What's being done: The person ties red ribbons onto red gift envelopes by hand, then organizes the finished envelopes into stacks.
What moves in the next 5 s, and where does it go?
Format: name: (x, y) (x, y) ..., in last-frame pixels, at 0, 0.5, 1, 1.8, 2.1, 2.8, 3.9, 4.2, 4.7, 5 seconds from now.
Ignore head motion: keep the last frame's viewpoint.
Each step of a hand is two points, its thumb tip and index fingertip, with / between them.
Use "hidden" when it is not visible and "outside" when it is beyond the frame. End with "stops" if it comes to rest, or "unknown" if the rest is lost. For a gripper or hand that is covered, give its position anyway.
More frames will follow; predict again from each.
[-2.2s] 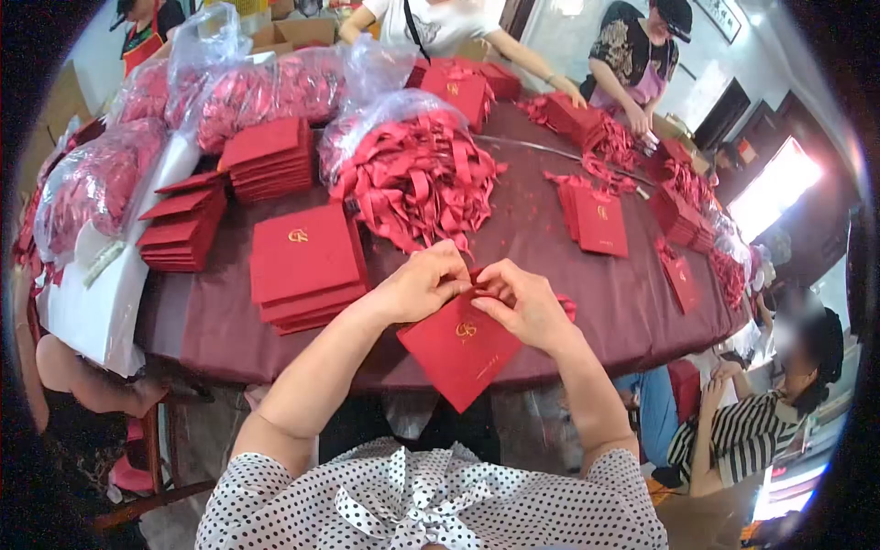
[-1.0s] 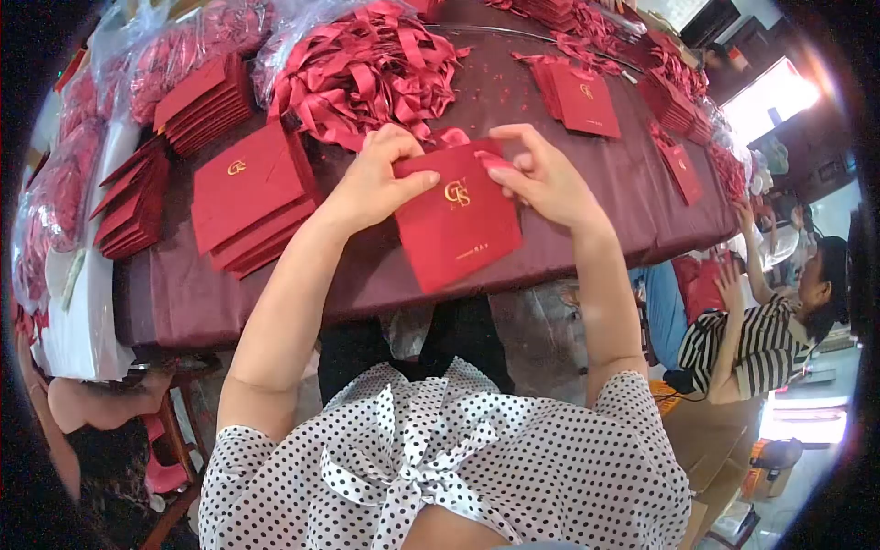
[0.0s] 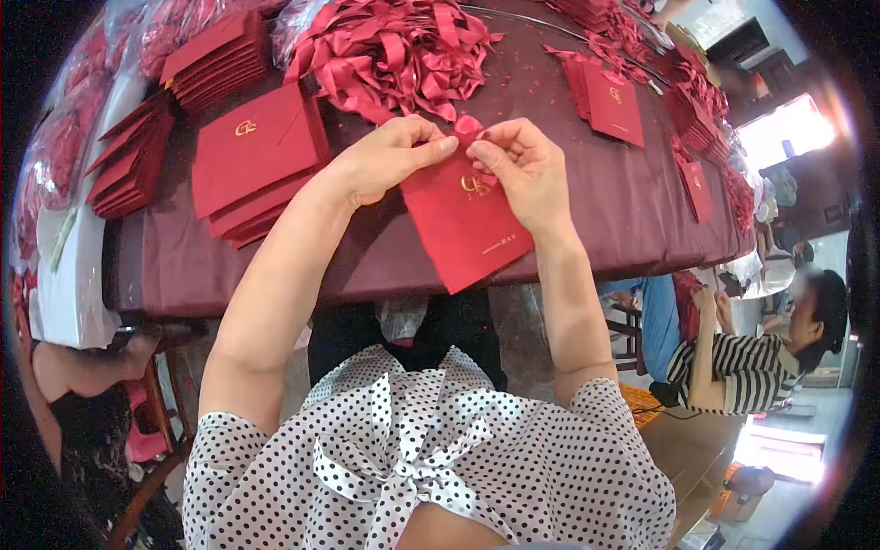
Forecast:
red gift envelope with gold logo: (465, 217) (470, 207) (467, 213) (463, 214) (462, 215) (467, 208) (497, 243) (510, 242) (618, 154) (621, 117)
red satin ribbon: (481, 165) hidden hidden hidden hidden (474, 131) (476, 185) (485, 221) (646, 99) hidden
left hand: (458, 143)/(448, 155) (453, 128)/(461, 145) (454, 136)/(457, 151) (463, 141)/(443, 155) (462, 137)/(446, 151) (463, 145)/(446, 147) (440, 154)/(433, 149) (465, 208)/(450, 218) (441, 115)/(448, 120) (463, 158)/(460, 160)
right hand: (478, 142)/(480, 136) (485, 153)/(488, 146) (483, 162)/(486, 150) (466, 171)/(470, 162) (466, 163)/(473, 162) (463, 160)/(476, 165) (514, 234)/(525, 216) (525, 258)/(538, 238) (634, 114)/(661, 122) (607, 74)/(633, 68)

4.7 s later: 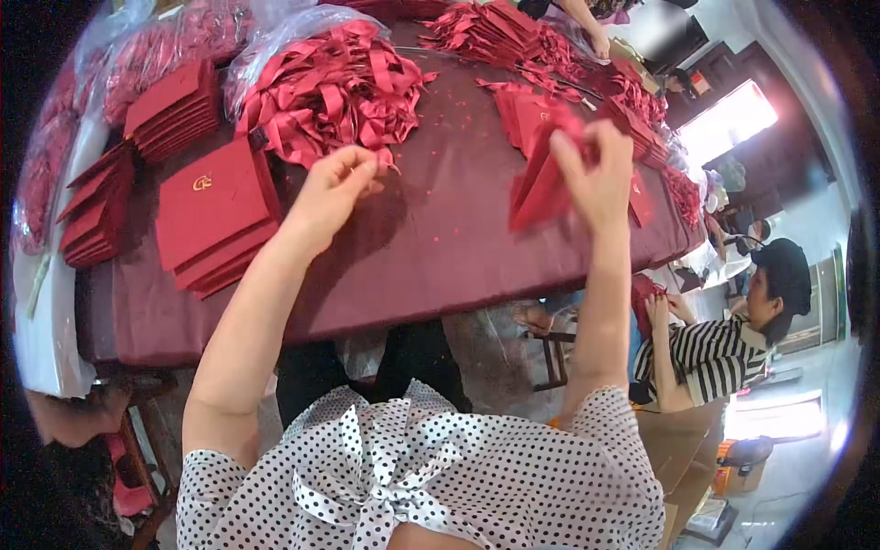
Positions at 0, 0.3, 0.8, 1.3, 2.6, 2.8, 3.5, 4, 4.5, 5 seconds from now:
red gift envelope with gold logo: (542, 179) (552, 140) (559, 142) stops
red gift envelope with gold logo: (213, 201) (213, 201) (213, 201) (213, 209) (385, 258) stops
red satin ribbon: hidden hidden hidden hidden (378, 156) (396, 145) (501, 259) (491, 247) stops
left hand: (375, 164)/(383, 167) (398, 202)/(396, 203) (411, 230)/(420, 212) (398, 232)/(417, 216) (365, 209)/(358, 201) (362, 203)/(353, 194) (372, 200)/(367, 193) (371, 204)/(367, 194) (376, 200)/(376, 201) (375, 200)/(368, 197)
right hand: (552, 140)/(580, 143) (535, 102)/(561, 91) (213, 193)/(212, 133) (214, 214)/(209, 149) (404, 173)/(391, 161) (414, 153)/(411, 149) (489, 170)/(487, 164) (392, 202)/(395, 198) stops

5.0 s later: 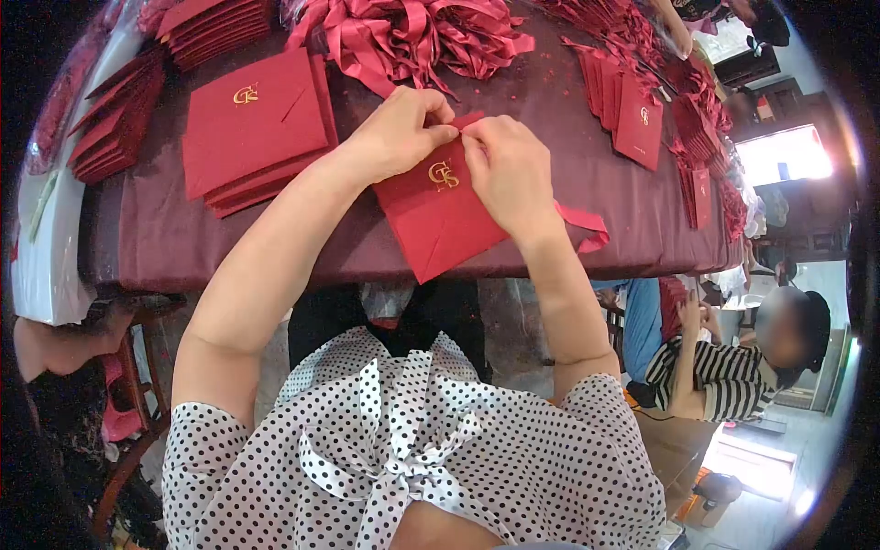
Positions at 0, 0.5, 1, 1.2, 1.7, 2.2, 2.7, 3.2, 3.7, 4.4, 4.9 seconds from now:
red gift envelope with gold logo: (444, 197) (449, 222) (463, 201) (460, 216) (488, 188) (487, 165) (488, 156) (496, 157) (494, 163) (497, 164) (493, 178)
red satin ribbon: (580, 220) (601, 226) (497, 137) (487, 133) (536, 143) (552, 171) (585, 149) (538, 129) (550, 146) (559, 135) (576, 154)
left hand: (448, 132)/(440, 127) (455, 143)/(462, 140) (455, 117)/(458, 109) (456, 130)/(456, 126) (439, 47)/(445, 45) (459, 133)/(441, 116) (461, 125)/(440, 114) (466, 100)/(452, 108) (460, 102)/(449, 112) (467, 105)/(446, 111) (470, 107)/(452, 116)
right hand: (470, 139)/(476, 136) (468, 161)/(483, 145) (482, 155)/(497, 125) (474, 156)/(489, 124) (517, 131)/(531, 120) (584, 228)/(592, 213) (643, 225)/(647, 200) (574, 146)/(572, 148) (600, 163)/(603, 158) (605, 174)/(605, 167) (664, 224)/(655, 199)

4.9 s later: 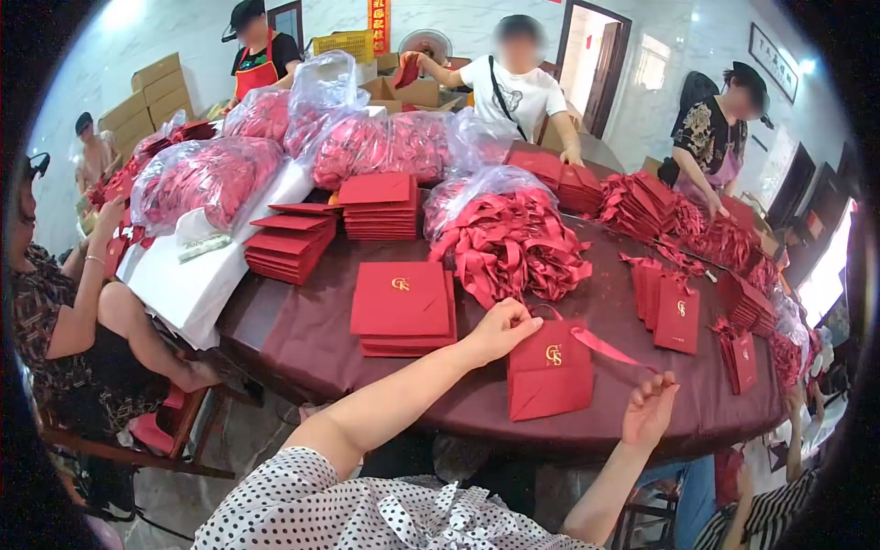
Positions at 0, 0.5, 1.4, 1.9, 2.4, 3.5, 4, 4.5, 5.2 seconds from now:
red gift envelope with gold logo: (550, 370) (545, 372) (553, 364) (548, 355) (544, 353) (568, 366) (582, 345) (578, 324) (552, 345)
red satin ribbon: (608, 351) (598, 360) (568, 323) hidden hidden (548, 320) (560, 319) (556, 300) (556, 273)
left hand: (539, 322)/(528, 327) (538, 323)/(527, 329) (539, 320)/(541, 324) (528, 318)/(526, 312) (531, 321)/(531, 317) (521, 352)/(536, 338) (531, 299)/(536, 302) (526, 294)/(526, 301) (536, 311)/(532, 245)
right hand: (676, 390)/(667, 372) (669, 354)/(668, 344) (552, 322)/(557, 319) (543, 323)/(551, 320) (538, 325)/(547, 320) (525, 351)/(550, 340) (582, 359)/(604, 334) (589, 353)/(596, 324) (596, 318)/(597, 298)

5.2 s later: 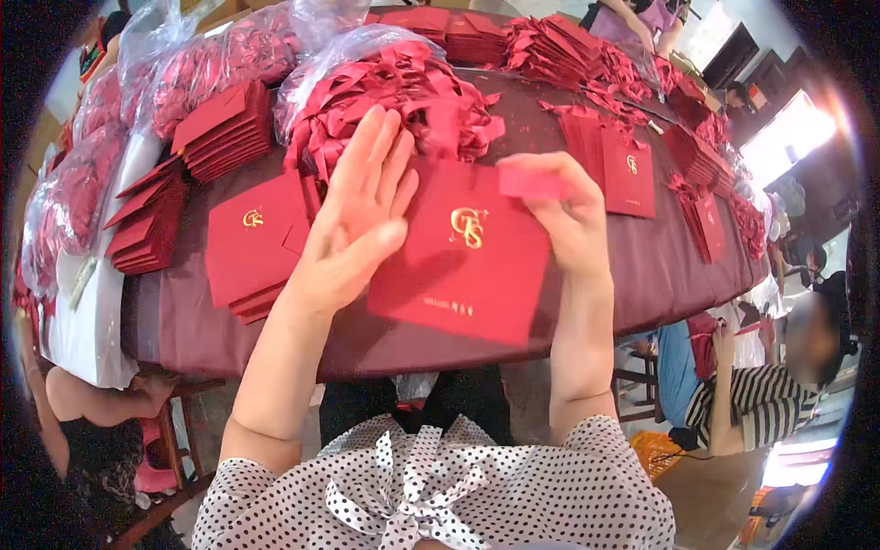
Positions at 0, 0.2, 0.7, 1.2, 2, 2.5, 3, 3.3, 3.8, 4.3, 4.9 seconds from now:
red gift envelope with gold logo: (461, 253) (444, 265) (456, 296) (454, 292) (443, 293) (442, 280) (442, 284) (440, 289) (438, 306) stops
red satin ribbon: (443, 144) (448, 199) (397, 204) (444, 203) (426, 206) (417, 194) (418, 198) (419, 200) (421, 205) stops
red satin ribbon: hidden hidden hidden (485, 128) (613, 148) (472, 220) (468, 262) (473, 273) (478, 285) (480, 275) (483, 294)
left hand: (405, 225)/(382, 112) (427, 212)/(431, 188) (399, 198)/(380, 168) (446, 252)/(426, 230) (432, 247)/(417, 230) (426, 232)/(417, 224) (424, 228)/(417, 204) (429, 230)/(428, 220) (433, 241)/(430, 236) (430, 229)/(435, 232) (433, 229)/(433, 235)
right hand: (522, 200)/(518, 171) (481, 205)/(479, 178) (459, 234)/(455, 211) (481, 151)/(489, 136) (726, 133)/(722, 112) (502, 168)/(497, 174) (465, 214)/(460, 193) (456, 224)/(454, 220) (448, 230)/(446, 223) (467, 223)/(469, 209) (460, 243)/(466, 239)

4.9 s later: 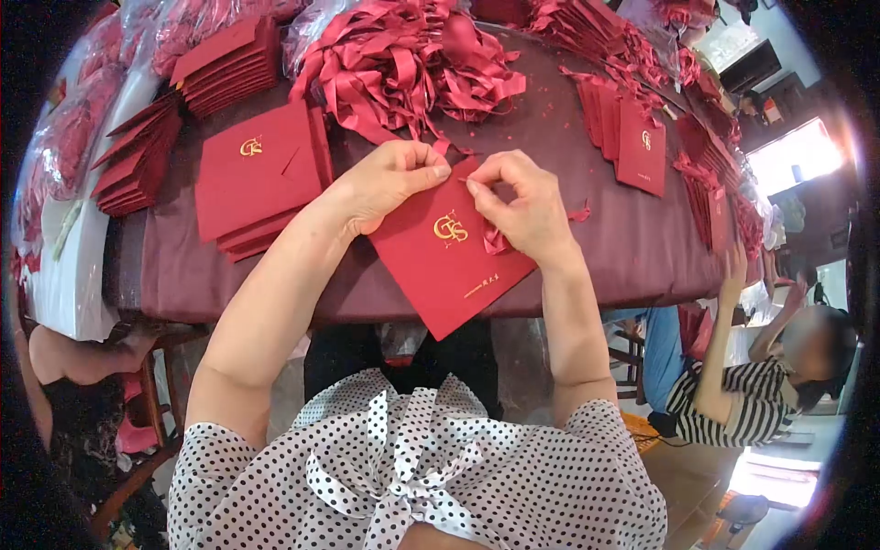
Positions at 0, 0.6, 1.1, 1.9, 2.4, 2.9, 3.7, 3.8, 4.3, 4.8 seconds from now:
red gift envelope with gold logo: (452, 246) (451, 256) (429, 286) (479, 241) (480, 247) (481, 232) (474, 216) (475, 218) (477, 199) (474, 198)
red satin ribbon: (496, 241) (492, 221) (501, 242) (514, 165) (502, 156) (511, 161) (545, 200) (543, 203) (507, 134) (539, 166)
left hand: (449, 168)/(447, 175) (448, 175)/(445, 181) (443, 200)/(448, 206) (438, 127)/(452, 133) (468, 196)/(454, 185) (461, 187)/(439, 175) (450, 158)/(434, 161) (441, 170)/(428, 163) (443, 155)/(433, 151) (442, 140)/(422, 152)
right hand: (476, 186)/(483, 181) (457, 189)/(469, 180) (452, 218)/(464, 197) (491, 180)/(522, 169) (489, 166)/(514, 175) (514, 144)/(522, 122) (679, 183)/(666, 172) (708, 202)/(698, 201) (539, 190)/(547, 122) (591, 204)/(590, 205)

